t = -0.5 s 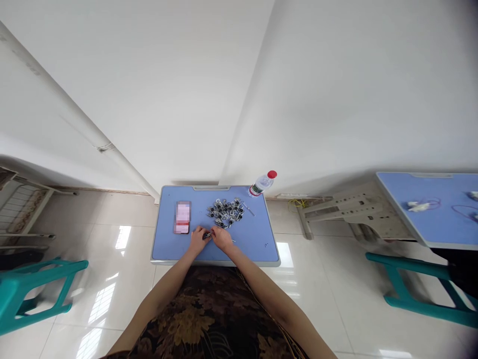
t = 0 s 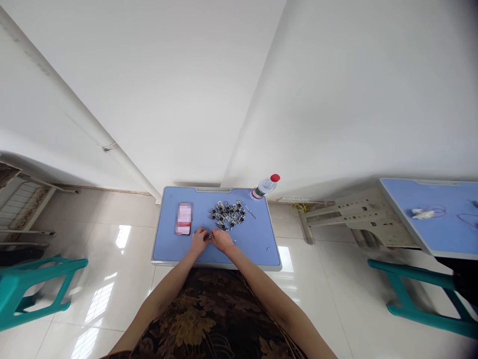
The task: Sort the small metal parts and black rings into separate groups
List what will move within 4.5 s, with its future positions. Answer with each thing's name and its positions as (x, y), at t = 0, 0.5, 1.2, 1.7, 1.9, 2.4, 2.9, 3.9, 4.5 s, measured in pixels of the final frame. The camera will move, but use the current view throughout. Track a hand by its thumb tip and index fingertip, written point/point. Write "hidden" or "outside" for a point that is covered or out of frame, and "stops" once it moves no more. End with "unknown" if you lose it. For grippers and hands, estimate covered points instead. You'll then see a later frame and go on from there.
left hand: (210, 239)/(210, 237) (211, 239)/(211, 237) (210, 241)/(212, 237) (209, 241)/(212, 234) (209, 241)/(211, 236) (209, 241)/(212, 237) (209, 240)/(212, 236) (205, 233)/(205, 231) (211, 230)/(214, 226)
right hand: (213, 235)/(211, 235) (229, 229)/(227, 229) (229, 228)/(226, 227) (216, 239)/(214, 239) (214, 238)/(213, 239) (213, 239)/(213, 240) (214, 240)/(213, 239) (214, 241)/(213, 240) (218, 245)/(215, 245)

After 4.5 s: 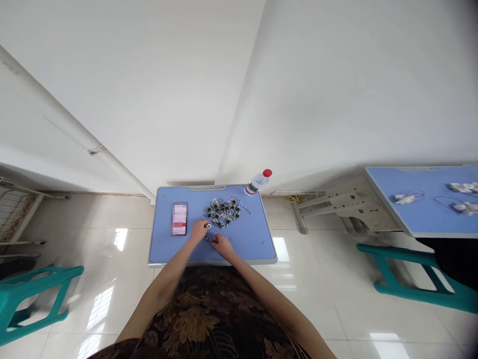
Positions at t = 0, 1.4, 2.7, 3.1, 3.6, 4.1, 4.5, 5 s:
left hand: (207, 228)/(210, 224) (206, 237)/(210, 238) (209, 243)/(211, 245) (205, 231)/(207, 232) (205, 230)/(210, 230) (191, 252)/(193, 250) (166, 291)/(166, 291) (175, 276)/(176, 280)
right hand: (215, 243)/(213, 242) (208, 235)/(209, 239) unknown

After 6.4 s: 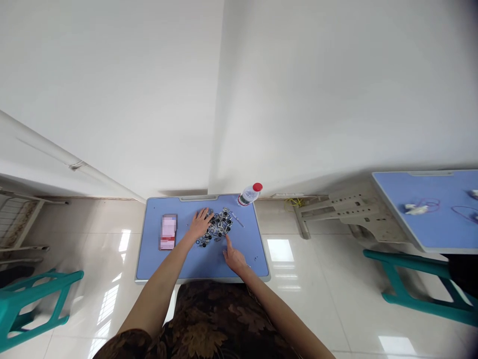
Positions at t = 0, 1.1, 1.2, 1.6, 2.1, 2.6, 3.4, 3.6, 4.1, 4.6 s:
black ring with silver rim: hidden (196, 227) (198, 228) (195, 228) (190, 215) stops
black ring with silver rim: hidden hidden hidden hidden hidden (202, 220) (191, 214) (184, 209) stops
left hand: (208, 223)/(214, 215) (197, 230)/(199, 225) (198, 231)/(201, 227) (196, 228)/(198, 226) (191, 215)/(191, 213) (201, 225)/(207, 223) (192, 217)/(193, 214) (185, 212)/(186, 209) (185, 218)/(188, 215) (192, 233)/(198, 229)

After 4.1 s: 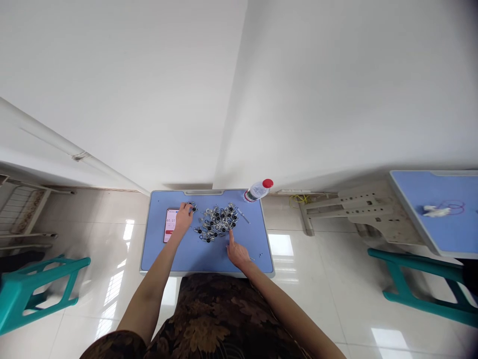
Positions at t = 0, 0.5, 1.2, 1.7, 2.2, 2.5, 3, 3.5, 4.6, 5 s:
black ring with silver rim: (199, 230) (200, 230) (201, 231) (188, 211) stops
black ring with silver rim: hidden hidden hidden hidden hidden hidden (210, 225) (210, 229) (202, 202) (201, 202)
left hand: (190, 212)/(193, 208) (196, 227)/(202, 223) (202, 233)/(204, 230) (192, 211)/(190, 210) (201, 223)/(205, 221) (202, 224)/(206, 219) (208, 229)/(213, 229) (208, 232)/(212, 229) (203, 206)/(206, 205) (214, 215)/(218, 215)

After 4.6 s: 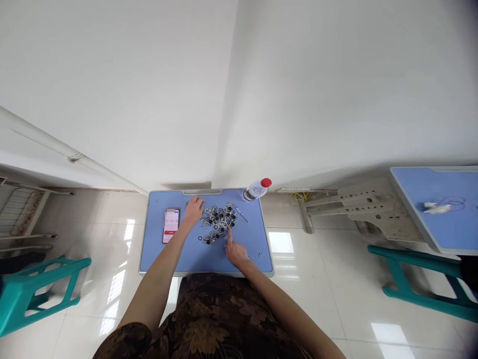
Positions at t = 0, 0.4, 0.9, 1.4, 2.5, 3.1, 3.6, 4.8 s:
black ring with silver rim: hidden (216, 215) (217, 216) hidden (187, 217) stops
left hand: (201, 206)/(205, 204) (212, 215)/(217, 214) (212, 215)/(216, 216) (208, 214)/(208, 214) (211, 238)/(207, 217) (204, 228)/(206, 212) (204, 226)/(205, 211) (210, 239)/(213, 221)

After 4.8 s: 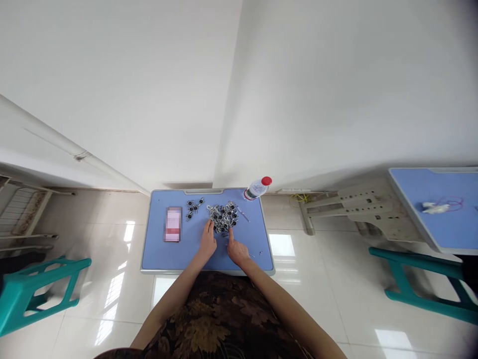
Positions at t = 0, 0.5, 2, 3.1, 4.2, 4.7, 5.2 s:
black ring with silver rim: hidden (215, 227) (194, 217) stops
black ring with silver rim: hidden hidden (211, 221) (209, 222) (190, 222) stops
left hand: (212, 239)/(215, 221) (214, 230)/(217, 229) (210, 224)/(215, 221) (210, 222)/(213, 219) (212, 216)/(215, 210) (218, 220)/(223, 220) (221, 217)/(223, 216)

